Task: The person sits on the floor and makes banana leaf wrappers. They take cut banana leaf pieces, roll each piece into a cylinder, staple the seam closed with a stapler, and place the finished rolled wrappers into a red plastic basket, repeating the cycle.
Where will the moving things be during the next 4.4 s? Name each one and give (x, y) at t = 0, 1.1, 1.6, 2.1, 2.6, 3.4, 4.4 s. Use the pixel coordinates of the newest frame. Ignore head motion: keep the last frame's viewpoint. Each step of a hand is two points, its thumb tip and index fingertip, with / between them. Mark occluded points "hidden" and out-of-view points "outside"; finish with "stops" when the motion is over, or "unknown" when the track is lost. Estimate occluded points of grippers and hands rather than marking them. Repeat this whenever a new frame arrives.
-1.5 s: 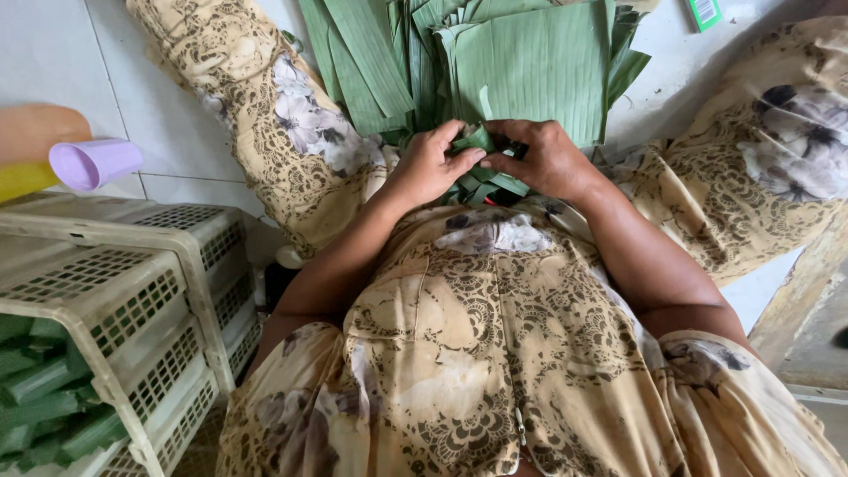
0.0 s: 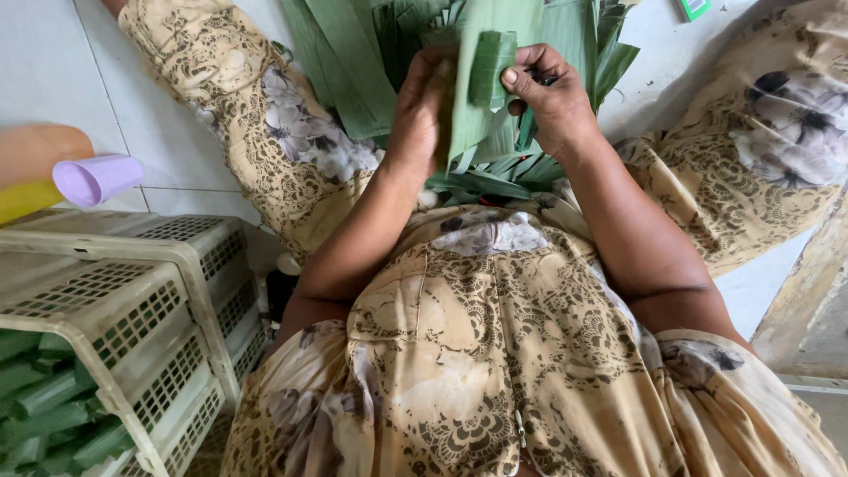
small teal and black stapler: (533, 99) (511, 122) (513, 134) (515, 145) (516, 155) (538, 142) (494, 173)
banana leaf wrapper sheet: (480, 73) (474, 80) (479, 123) (485, 164) (481, 189) (489, 187) (442, 206)
left hand: (448, 72)/(458, 53) (485, 99)/(464, 50) (477, 119)/(473, 82) (474, 120)/(476, 118) (474, 138)/(475, 124) (486, 135)/(491, 136) (478, 154)/(468, 150)
right hand: (508, 75)/(513, 64) (483, 128)/(497, 80) (501, 112)/(503, 98) (494, 119)/(503, 125) (491, 150)/(492, 134) (510, 130)/(513, 131) (475, 194)/(491, 145)

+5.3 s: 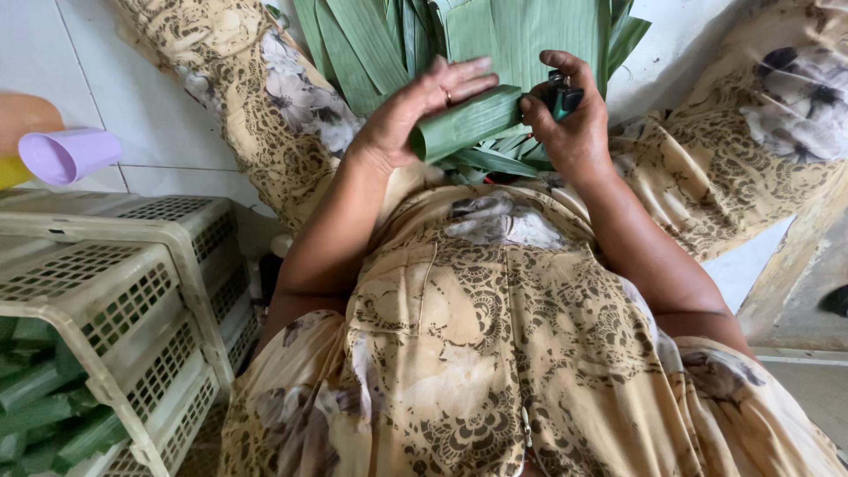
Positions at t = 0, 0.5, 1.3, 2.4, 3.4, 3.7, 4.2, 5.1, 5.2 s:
small teal and black stapler: (560, 99) (545, 140) (518, 169) (540, 141) (494, 160) (501, 157) (524, 126) (530, 93) (529, 95)
banana leaf wrapper sheet: (466, 123) (492, 130) (483, 184) (484, 153) (454, 188) (464, 171) (468, 159) hidden hidden
left hand: (436, 73)/(483, 65) (495, 127)/(485, 95) (474, 156)/(481, 146) (472, 113)/(488, 124) (483, 138)/(478, 138) (477, 125)/(475, 132) (465, 110)/(471, 126) (358, 8)/(310, 1) (368, 19)/(308, 5)
right hand: (520, 103)/(542, 58) (513, 134)/(521, 124) (496, 160)/(498, 145) (515, 124)/(517, 126) (483, 171)/(499, 143) (484, 161)/(498, 125) (501, 130)/(521, 82) (511, 91)/(512, 80) (509, 90)/(512, 82)

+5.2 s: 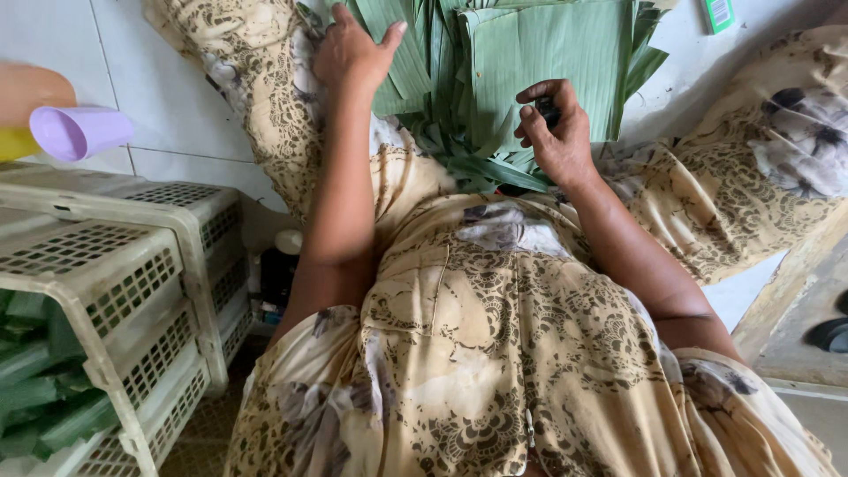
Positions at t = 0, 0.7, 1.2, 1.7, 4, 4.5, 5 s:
small teal and black stapler: (546, 111) (541, 90) (494, 72) (489, 55) outside (562, 1) (559, 73)
narrow banana leaf liner piece: (401, 56) (396, 46) (394, 52) (431, 44) (456, 36) (469, 37) (489, 58)
left hand: (396, 27)/(339, 8) (371, 3)/outside (354, 14)/outside (404, 19)/outside (446, 39)/(448, 18) (454, 27)/(460, 15) (480, 81)/(490, 75)
right hand: (528, 105)/(531, 98) (514, 76)/(518, 79) (465, 64)/(468, 47) (468, 50)/(475, 19) outside (502, 63)/(491, 24) (516, 65)/(538, 53)

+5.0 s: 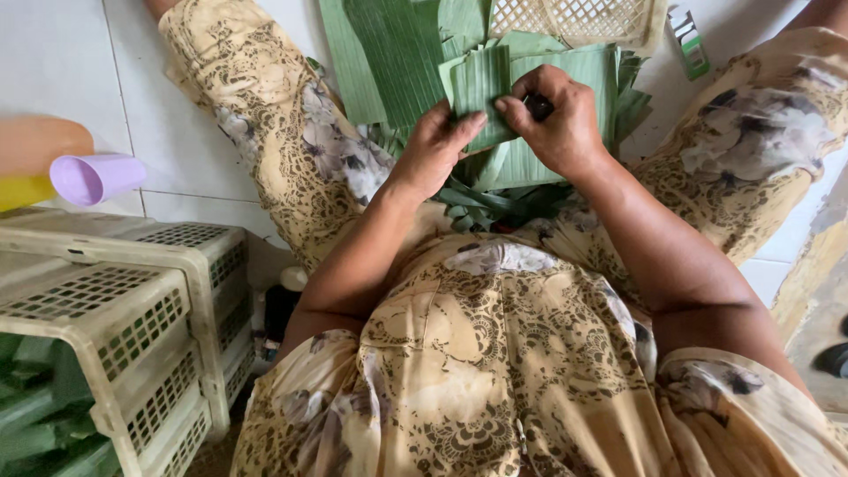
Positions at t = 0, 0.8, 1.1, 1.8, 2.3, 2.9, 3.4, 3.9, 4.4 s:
small teal and black stapler: (537, 106) (527, 129) (506, 149) (598, 80) (597, 79) (533, 115) (523, 127) (510, 131) hidden
narrow banana leaf liner piece: (478, 95) (479, 108) (463, 143) (545, 78) (544, 70) hidden hidden hidden hidden
banana leaf wrapper sheet: (570, 93) (570, 93) (570, 93) (526, 131) (511, 109) (518, 122) (491, 107) (495, 113) (490, 213)
left hand: (471, 114)/(479, 109) (466, 112)/(472, 96) (477, 154)/(469, 142) (469, 101)/(447, 67) (440, 74)/(449, 70) (492, 123)/(490, 92) (473, 115)/(465, 98) (474, 116)/(469, 83) (482, 178)/(478, 149)
right hand: (500, 101)/(518, 91) (488, 115)/(494, 90) (482, 166)/(477, 118) (558, 90)/(567, 62) (551, 84)/(565, 69) (494, 118)/(498, 107) (499, 123)/(489, 101) (482, 138)/(495, 97) (488, 166)/(486, 153)

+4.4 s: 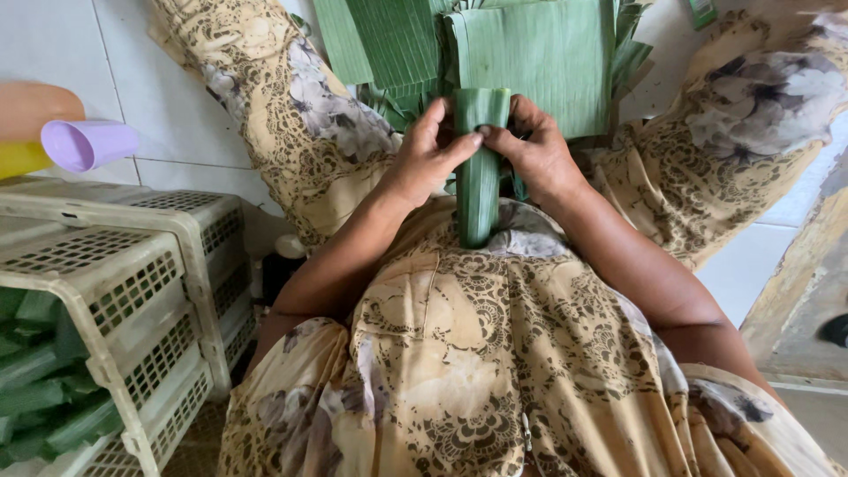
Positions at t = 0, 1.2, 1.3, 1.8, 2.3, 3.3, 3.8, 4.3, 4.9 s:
small teal and black stapler: hidden (524, 154) (524, 154) (531, 141) (498, 158) (516, 157) (540, 162) (547, 170) (508, 187)
banana leaf wrapper sheet: (478, 166) (473, 193) (475, 193) (475, 188) (446, 188) (446, 194) (479, 101) (489, 188) (475, 216)
left hand: (478, 140)/(475, 110) (462, 137)/(471, 135) (470, 137)/(477, 131) (473, 129)/(487, 134) (464, 129)/(469, 138) (475, 132)/(485, 141) (496, 125)/(483, 80) (496, 158)/(492, 157) (468, 176)/(474, 169)
right hand: (485, 128)/(483, 115) (492, 150)/(490, 141) (492, 148)/(492, 141) (499, 133)/(505, 136) (491, 167)/(495, 135) (497, 158)/(506, 115) (508, 165)/(522, 125) (516, 157)/(524, 145) (479, 190)/(487, 172)

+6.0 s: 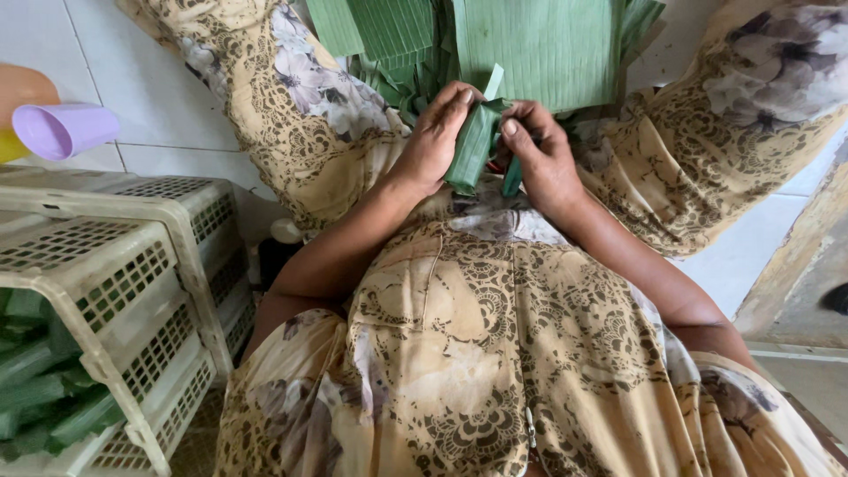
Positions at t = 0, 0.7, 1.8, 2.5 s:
small teal and black stapler: (515, 166) (496, 141) (550, 82) (554, 84)
banana leaf wrapper sheet: (473, 146) (460, 162) hidden hidden
left hand: (466, 96)/(481, 107) (481, 113)/(477, 112) unknown
right hand: (510, 126)/(502, 116) (477, 159)/(496, 110) (530, 85)/(543, 64) (539, 78)/(543, 53)

